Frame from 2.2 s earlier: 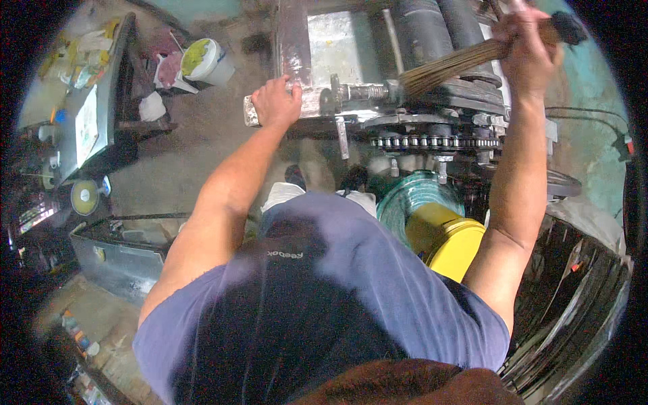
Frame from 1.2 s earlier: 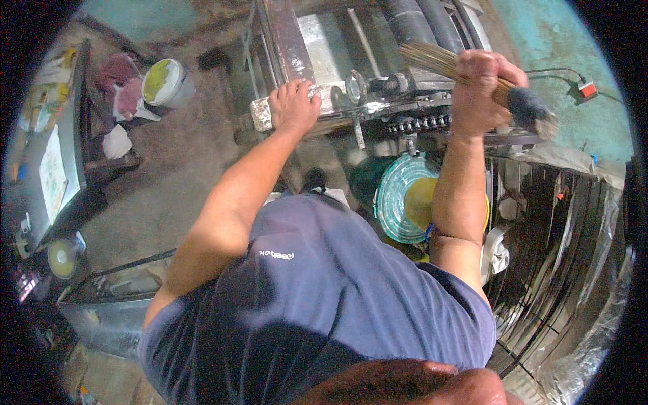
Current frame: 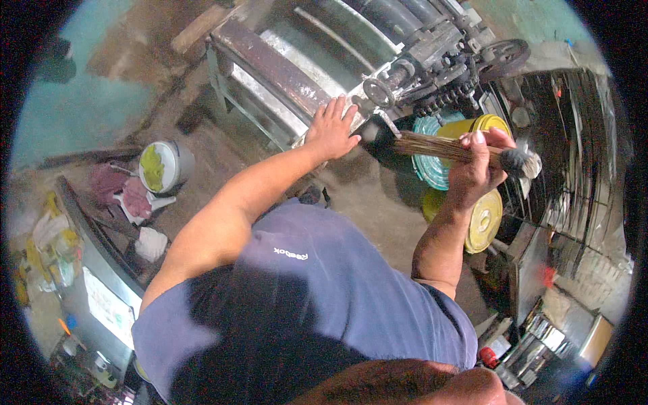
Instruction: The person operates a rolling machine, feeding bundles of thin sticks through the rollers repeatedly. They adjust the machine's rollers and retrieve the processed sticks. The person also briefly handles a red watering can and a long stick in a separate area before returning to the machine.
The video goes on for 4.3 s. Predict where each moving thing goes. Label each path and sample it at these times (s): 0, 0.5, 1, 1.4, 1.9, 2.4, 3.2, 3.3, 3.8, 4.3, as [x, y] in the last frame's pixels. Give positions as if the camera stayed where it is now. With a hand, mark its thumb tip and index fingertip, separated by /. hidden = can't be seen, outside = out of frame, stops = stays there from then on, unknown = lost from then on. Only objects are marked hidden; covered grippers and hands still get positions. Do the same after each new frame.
stick bundle hand broom with black wrapped end: [464, 152] [443, 164] [398, 131] [398, 124] [419, 116] [429, 178] [426, 165] [429, 187] [432, 164] [429, 192]
left hand: [358, 135]/[352, 103] [409, 160]/[414, 136] [417, 123]/[423, 109] [354, 88]/[374, 61] [318, 72]/[316, 59] [316, 73]/[311, 65] [311, 78]/[305, 71] stops
right hand: [477, 133]/[490, 129] [482, 173]/[491, 156] [380, 133]/[395, 127] [395, 122]/[405, 119] [415, 107]/[422, 103] [416, 160]/[424, 161] [430, 171]/[441, 171] [437, 200]/[446, 202] [441, 184]/[453, 184] [434, 197]/[442, 199]

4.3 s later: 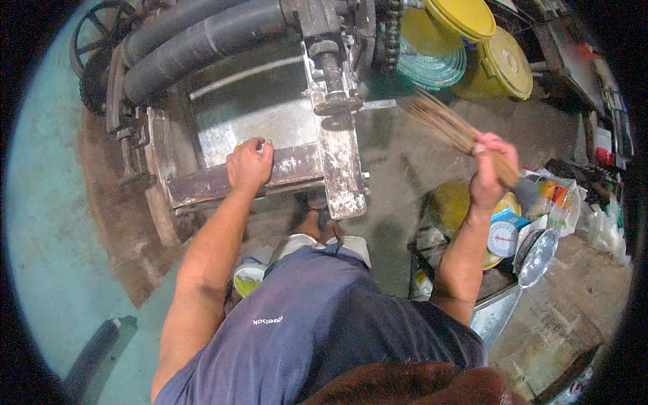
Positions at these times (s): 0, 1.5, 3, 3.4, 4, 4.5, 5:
stick bundle hand broom with black wrapped end: [471, 144] [417, 143] [421, 159] [363, 225] [251, 126] [261, 111] [246, 115]
left hand: [269, 143]/[260, 143] [254, 144]/[245, 146] [263, 140]/[254, 141] [274, 143]/[270, 146] [264, 162]/[257, 154] stops
right hand: [479, 145]/[488, 139] [431, 136]/[430, 137] [430, 171]/[441, 162] [372, 245]/[386, 226] [257, 140]/[248, 130] [257, 127]/[253, 117] [245, 113]/[239, 104]

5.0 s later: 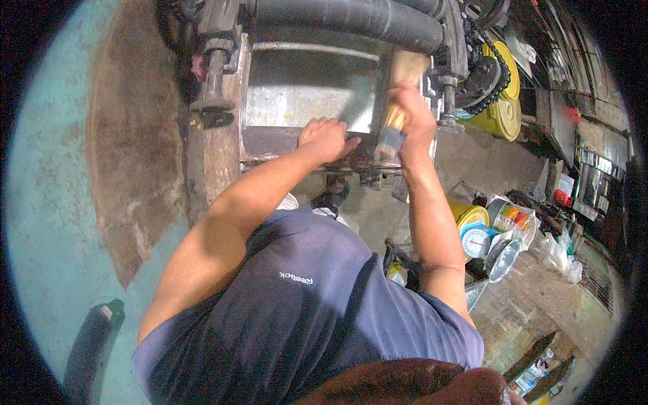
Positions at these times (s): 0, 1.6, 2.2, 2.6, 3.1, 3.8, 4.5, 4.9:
stick bundle hand broom with black wrapped end: [400, 103] [399, 97] [381, 107] [368, 113] [406, 112] [398, 110] [396, 109] [403, 106]
left hand: [357, 142]/[339, 134] [358, 141]/[340, 134] [364, 123]/[359, 122] [361, 151]/[361, 128] [337, 132]/[332, 113] [322, 125]/[315, 115] stops
right hand: [402, 102]/[395, 91] [394, 98]/[389, 84] [383, 105]/[380, 97] [384, 121]/[407, 105] [405, 92]/[402, 94] [398, 86]/[396, 88] [393, 92]/[392, 95] [400, 89]/[400, 92]

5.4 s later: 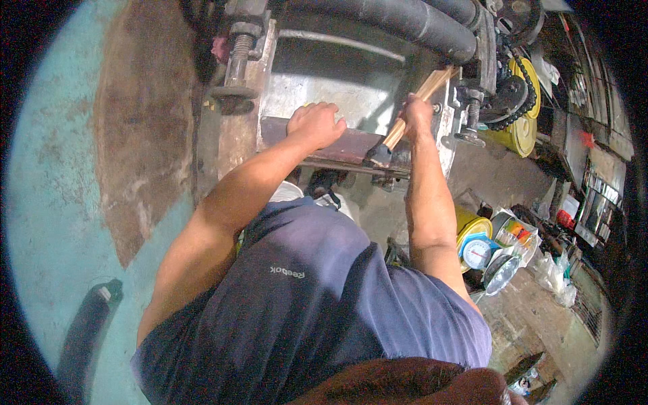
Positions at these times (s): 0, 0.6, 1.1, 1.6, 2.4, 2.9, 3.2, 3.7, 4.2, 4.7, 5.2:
stick bundle hand broom with black wrapped end: [409, 114] [421, 106] [408, 103] [424, 139] [488, 138] [487, 167] [521, 181] [477, 186] [442, 223] [448, 193] [453, 191]
left hand: [342, 122]/[333, 110] [335, 120]/[324, 107] [331, 115]/[319, 104] [372, 126]/[357, 117] [383, 128]/[367, 117] [384, 129]/[373, 119] [385, 130]/[372, 123] [379, 128]/[365, 122] [378, 130]/[364, 127] [372, 132]/[358, 127] [372, 132]/[358, 127]
right hand: [411, 92]/[412, 95] [439, 82]/[425, 81] [421, 79]/[409, 81] [415, 175]/[434, 140] [488, 143]/[490, 130] [487, 180]/[485, 162] [520, 214]/[522, 189] [478, 201]/[482, 180] [441, 228]/[448, 218] [458, 208]/[451, 191] [459, 199]/[453, 189]

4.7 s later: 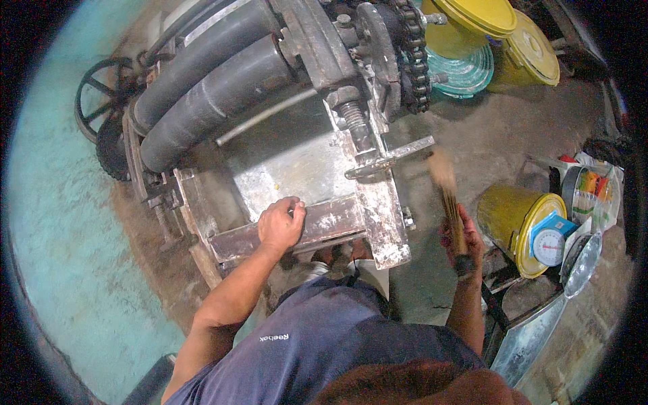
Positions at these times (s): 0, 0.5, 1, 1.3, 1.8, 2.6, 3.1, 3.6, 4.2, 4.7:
stick bundle hand broom with black wrapped end: [452, 213] [465, 204] [459, 205] [522, 223] [476, 215] [423, 108] [405, 114] [436, 110] [445, 113] [412, 96]
right hand: [470, 229]/[459, 205] [476, 211]/[466, 199] [454, 206]/[459, 198] [541, 225]/[552, 219] [475, 211]/[491, 204] [413, 81]/[431, 63] [368, 91]/[380, 85] [410, 76]/[427, 68] [417, 88]/[428, 73] [371, 84]/[380, 78]

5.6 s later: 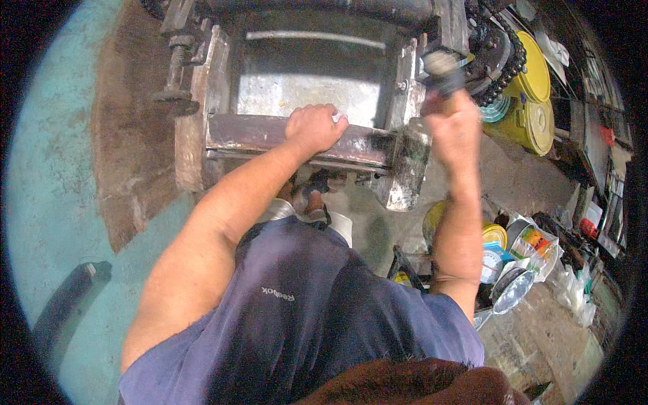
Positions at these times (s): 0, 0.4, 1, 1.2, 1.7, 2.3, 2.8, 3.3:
stick bundle hand broom with black wrapped end: [441, 91] [350, 88] [324, 69] [305, 85] [321, 77] [335, 43] [368, 50] [342, 41]
left hand: [344, 121]/[331, 116] [349, 121]/[332, 121] [348, 122]/[336, 116] [320, 97]/[326, 98] [326, 87]/[329, 83] [338, 47]/[340, 46] [376, 43]/[379, 56] [352, 48]/[343, 54]
right hand: [429, 114]/[433, 98] [337, 84]/[337, 72] [304, 65]/[298, 51] [294, 98]/[285, 89] [389, 144]/[404, 116] [416, 136]/[434, 144] stops

